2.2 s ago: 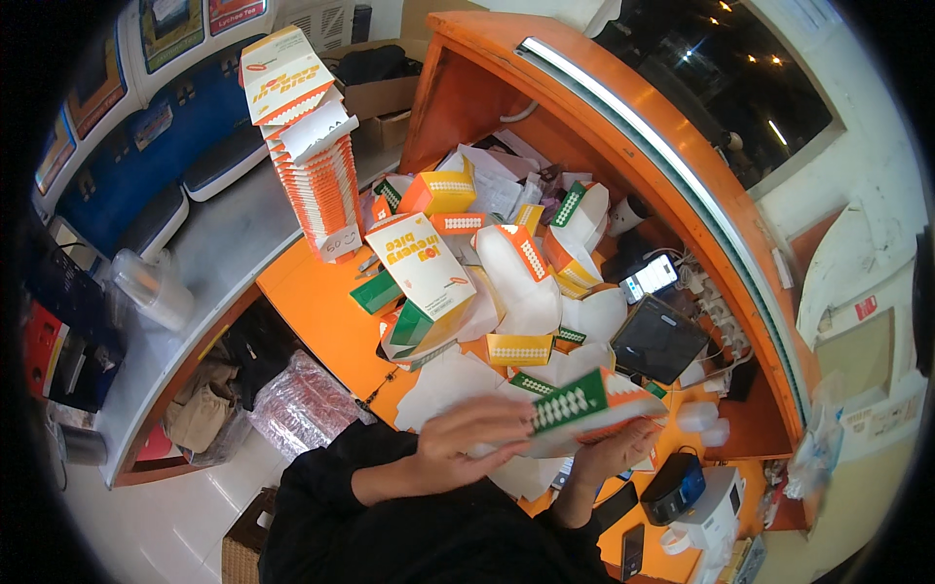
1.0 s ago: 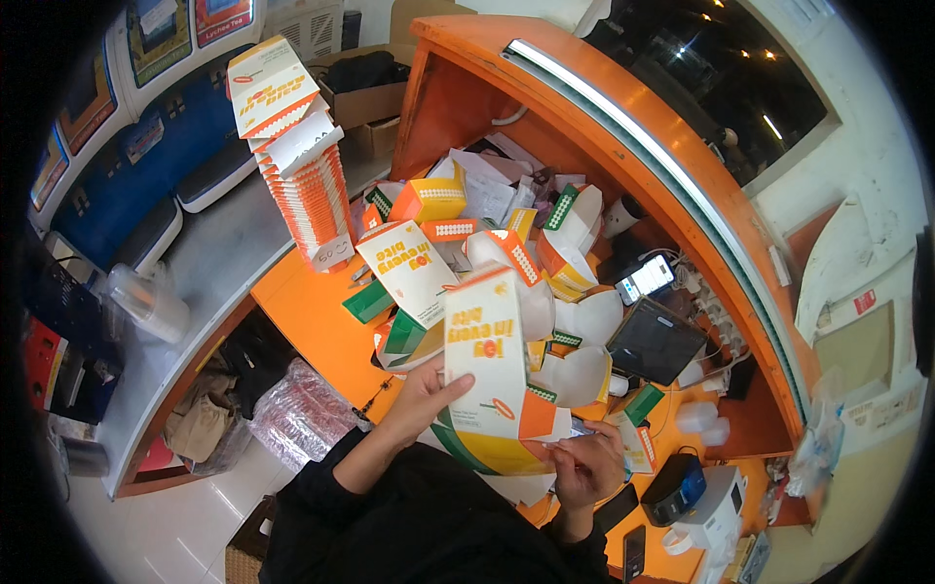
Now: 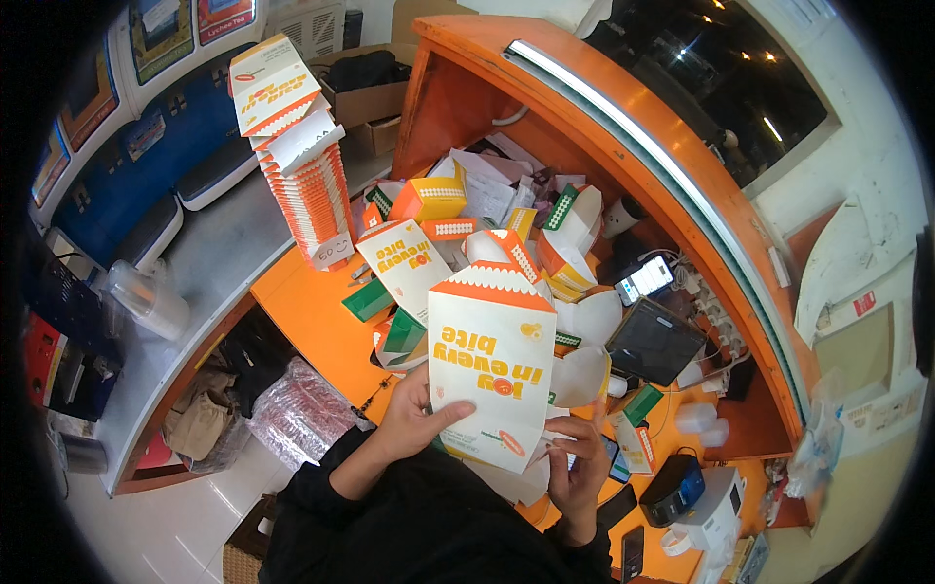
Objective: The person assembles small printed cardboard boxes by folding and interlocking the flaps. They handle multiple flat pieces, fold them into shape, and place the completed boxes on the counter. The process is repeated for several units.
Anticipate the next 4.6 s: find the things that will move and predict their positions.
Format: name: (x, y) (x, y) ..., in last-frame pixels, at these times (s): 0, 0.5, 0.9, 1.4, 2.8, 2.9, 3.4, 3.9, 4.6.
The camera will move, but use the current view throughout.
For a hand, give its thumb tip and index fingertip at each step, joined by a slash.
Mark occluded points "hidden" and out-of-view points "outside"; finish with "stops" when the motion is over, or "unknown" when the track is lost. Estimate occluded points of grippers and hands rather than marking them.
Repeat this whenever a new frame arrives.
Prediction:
printed cardboard food box: (492, 372) (525, 397) (480, 337) (413, 445) (514, 396) (536, 390) (547, 393) (536, 397) (517, 415)
left hand: (469, 409)/(470, 370) (468, 437)/(479, 410) (481, 406)/(486, 386) (477, 427)/(470, 400) (501, 395)/(534, 415) (509, 409)/(542, 418) (489, 401)/(479, 393) (502, 421)/(493, 426) (478, 430)/(480, 418)
right hand: (543, 444)/(550, 445) (581, 428)/(611, 410) (482, 439)/(515, 417) (522, 448)/(535, 442) (495, 463)/(514, 450) (513, 450)/(537, 443) (517, 427)/(526, 420) (503, 435)/(511, 437) (572, 427)/(597, 417)

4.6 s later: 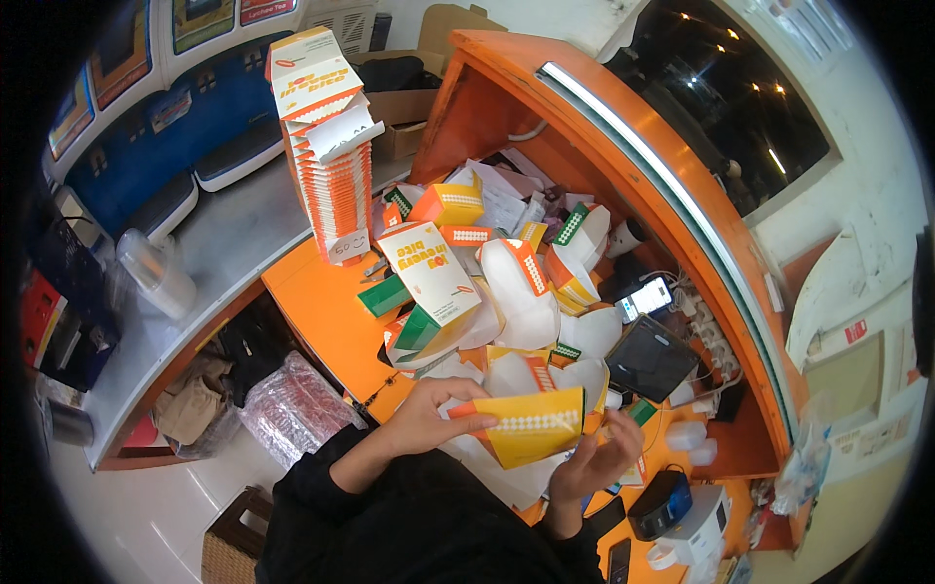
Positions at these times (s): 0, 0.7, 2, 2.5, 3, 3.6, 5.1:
printed cardboard food box: (526, 409) (518, 367) (490, 387) (476, 352) (538, 350) (540, 356) (586, 313)
left hand: (488, 421)/(490, 410) (513, 420)/(519, 390) (505, 421)/(509, 405) (509, 422)/(516, 409) (503, 430)/(519, 399) (442, 443)/(463, 398) (416, 455)/(434, 424)
right hand: (578, 422)/(602, 414) (495, 420)/(539, 410) (514, 417)/(524, 410) (508, 425)/(536, 390) (542, 412)/(559, 414) (508, 398)/(520, 386) (441, 459)/(448, 424)

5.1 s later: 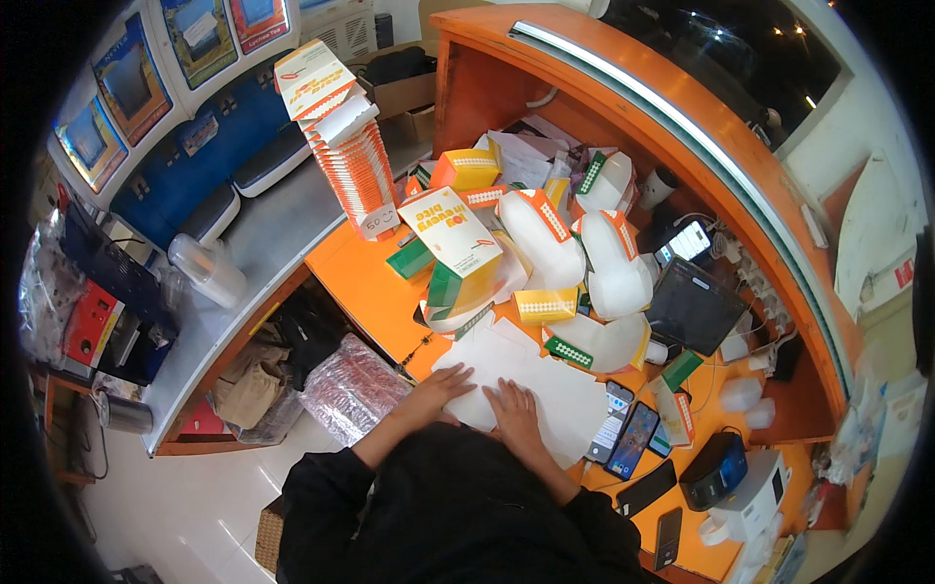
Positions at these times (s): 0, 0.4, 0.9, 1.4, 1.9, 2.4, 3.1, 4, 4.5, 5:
printed cardboard food box: (523, 391) (534, 394) (634, 418) (643, 421) (677, 442) (667, 449) (681, 471) (683, 448) (682, 444) (684, 437)
left hand: (457, 420)/(474, 388) (495, 367)/(492, 348) (582, 373)/(575, 357) (580, 393)/(575, 391) (594, 434)/(593, 424) (591, 437)/(582, 431) (626, 405)/(604, 404) (622, 398)/(620, 384) (617, 401)/(612, 400) (610, 395)/(612, 388)
right hand: (483, 423)/(488, 388) (557, 402)/(558, 395) (612, 406)/(627, 404) (582, 426)/(595, 424) (597, 454)/(610, 456) (601, 453)/(607, 446) (661, 412)/(651, 408) (642, 422)/(643, 410) (640, 422)/(647, 421) (644, 411)/(655, 411)

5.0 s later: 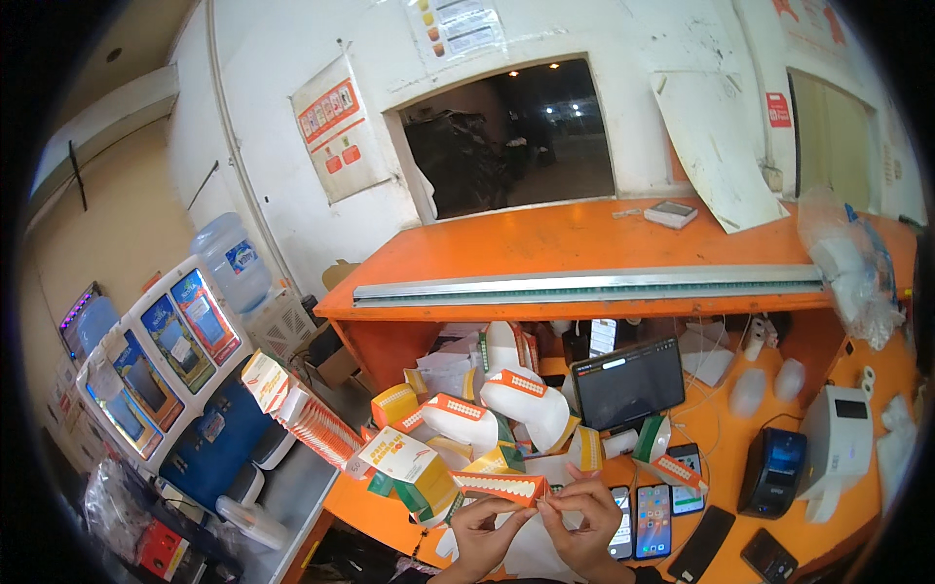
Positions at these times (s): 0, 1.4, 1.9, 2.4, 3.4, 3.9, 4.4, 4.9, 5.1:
printed cardboard food box: (526, 514) (541, 480) (495, 464) (520, 503) (516, 489) (510, 482) (423, 506) (454, 500) (452, 491)
left hand: (524, 509)/(519, 503) (514, 500)/(512, 483) (492, 486)/(467, 457) (499, 515)/(520, 514) (497, 525)/(513, 514) (483, 502)/(496, 493) (495, 515)/(484, 500) (522, 523)/(516, 503) (525, 525)/(516, 503)
right hand: (541, 507)/(549, 503) (570, 488)/(605, 445) (572, 508)/(573, 500) (580, 522)/(585, 517) (575, 506)/(583, 503) (553, 512)/(577, 479) (539, 519)/(539, 513) (543, 518)/(550, 515) (546, 517)/(551, 513)

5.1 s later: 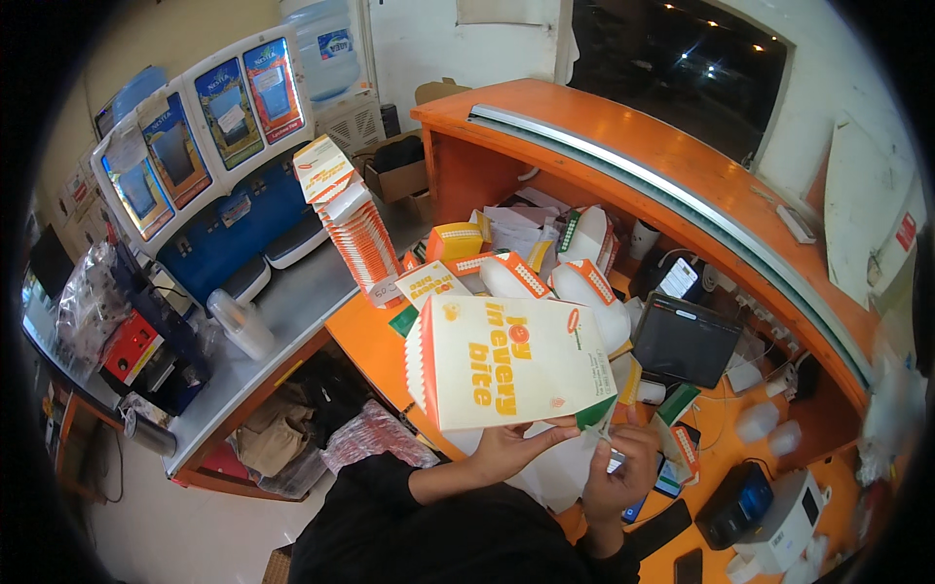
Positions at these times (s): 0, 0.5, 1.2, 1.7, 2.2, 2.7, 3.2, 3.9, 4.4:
printed cardboard food box: (511, 368) (504, 373) (624, 416) (593, 408) (595, 427) (593, 390) (572, 447) (553, 444) (537, 362)
left hand: (569, 438)/(573, 410) (568, 428)/(572, 406) (558, 432)/(566, 417) (569, 423)/(568, 424) (561, 446)/(569, 431) (569, 413)/(571, 398) (569, 434)/(577, 419) (572, 446)/(577, 428) (577, 437)/(587, 422)
right hand: (598, 439)/(607, 439) (571, 435)/(582, 409) (589, 439)/(602, 423) (578, 440)/(579, 439) (649, 418)/(674, 400) (566, 435)/(584, 425) (608, 424)/(616, 434) (581, 433)/(596, 442) (549, 456)/(583, 424)

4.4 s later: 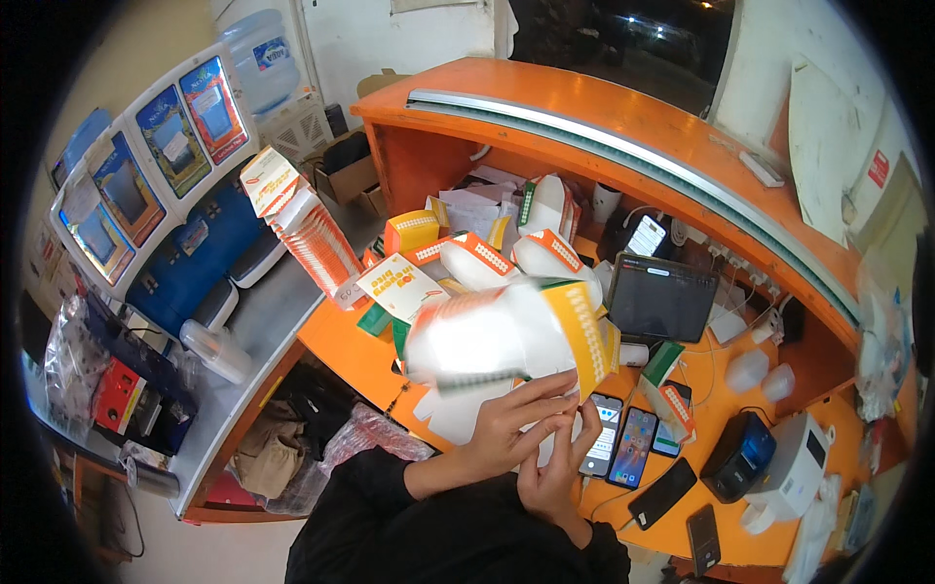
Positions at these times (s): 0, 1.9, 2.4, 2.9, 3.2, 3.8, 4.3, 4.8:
printed cardboard food box: (508, 342) (466, 270) stops
stack of flat cardboard box blanks: (460, 412) (458, 410) (482, 407) (437, 375) (462, 377) (481, 390) (464, 396) (479, 384)
left hand: (560, 414)/(568, 397) (458, 416)/(451, 394) (465, 426)/(460, 394) (458, 397)/(435, 331) (480, 399)/(465, 334) (513, 393)/(496, 338) (479, 365)/(481, 321) (488, 374)/(495, 329)
right hand: (535, 436)/(564, 399) (494, 425)/(492, 417) (532, 390)/(526, 382) (533, 383)/(522, 378) (555, 382)/(538, 374) (504, 411)/(521, 384) (526, 410)/(520, 400) (491, 410)/(505, 371)

